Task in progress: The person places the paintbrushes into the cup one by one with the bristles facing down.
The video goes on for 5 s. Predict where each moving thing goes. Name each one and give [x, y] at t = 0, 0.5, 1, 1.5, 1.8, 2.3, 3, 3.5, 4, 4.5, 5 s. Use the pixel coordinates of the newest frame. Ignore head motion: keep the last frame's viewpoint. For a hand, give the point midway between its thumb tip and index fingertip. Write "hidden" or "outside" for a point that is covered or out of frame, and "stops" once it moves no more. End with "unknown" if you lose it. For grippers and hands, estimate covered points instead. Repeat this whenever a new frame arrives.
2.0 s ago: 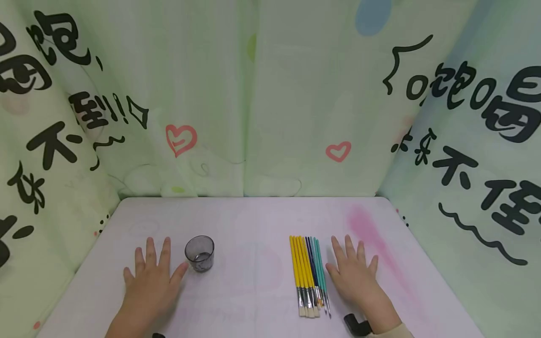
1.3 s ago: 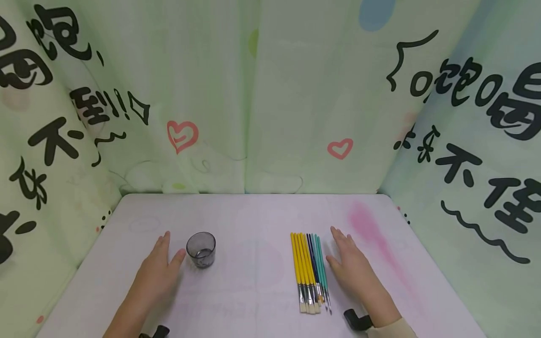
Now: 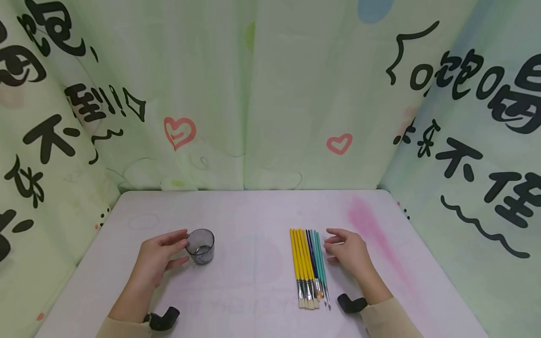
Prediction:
teal paintbrush: [324, 269] [324, 269] [324, 269] [324, 267] [325, 267] [324, 259] [306, 236] [275, 229] [249, 225] [229, 215] [209, 206]
right hand: [331, 236] [327, 242] [326, 242] [327, 242] [327, 241] [327, 233] [309, 210] [281, 204] [256, 200] [239, 193] [221, 186]

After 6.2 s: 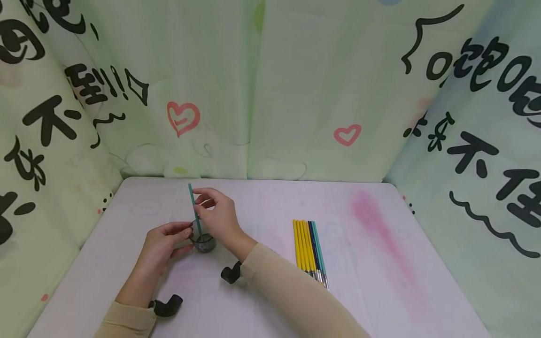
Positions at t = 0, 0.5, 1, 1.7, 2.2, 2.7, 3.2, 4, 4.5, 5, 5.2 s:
right hand: [202, 198] [210, 201] [227, 207] [254, 213] [275, 214] [300, 214] [317, 218] [326, 231] [325, 237] stops

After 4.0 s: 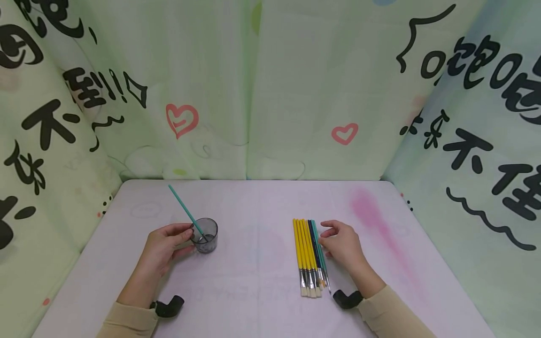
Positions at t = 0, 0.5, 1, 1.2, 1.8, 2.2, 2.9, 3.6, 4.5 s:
teal paintbrush: [322, 256] [322, 256] [323, 255] [323, 255] [322, 255] [322, 253] [317, 241] [298, 233] [265, 223]
right hand: [326, 230] [325, 236] [326, 235] [325, 235] [325, 235] [325, 234] [320, 221] [303, 212] [272, 202]

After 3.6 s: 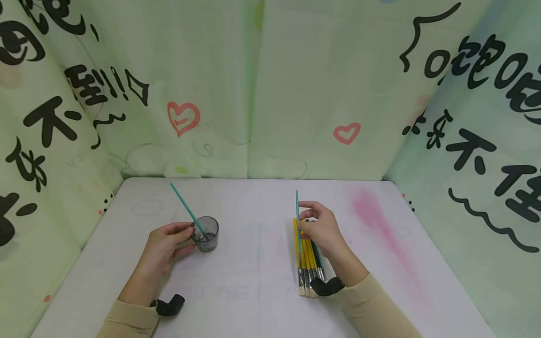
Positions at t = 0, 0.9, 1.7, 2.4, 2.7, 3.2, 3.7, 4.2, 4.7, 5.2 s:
teal paintbrush: [298, 233] [266, 222] [234, 206] [221, 193] [214, 197] [209, 208] [202, 210] [198, 211] stops
right hand: [304, 212] [273, 201] [244, 187] [234, 176] [224, 181] [216, 193] [213, 198] [219, 201] [237, 203] [253, 208]

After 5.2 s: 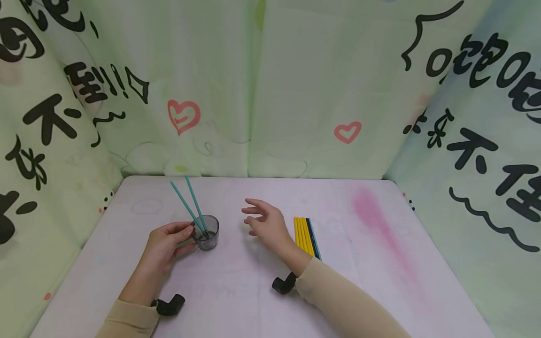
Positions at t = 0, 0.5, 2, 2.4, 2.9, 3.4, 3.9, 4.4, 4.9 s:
right hand: [253, 207] [265, 212] [318, 218] [333, 220] [328, 230] stops

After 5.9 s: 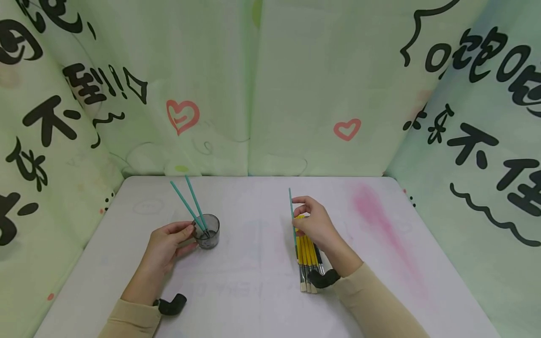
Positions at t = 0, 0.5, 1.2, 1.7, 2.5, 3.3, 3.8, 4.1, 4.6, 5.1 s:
teal paintbrush: [293, 226] [274, 216] [249, 205] [230, 195] [216, 203] [200, 210] stops
right hand: [298, 210] [279, 200] [256, 189] [241, 182] [224, 189] [225, 204] [237, 206] [245, 207] [261, 208] [277, 209]

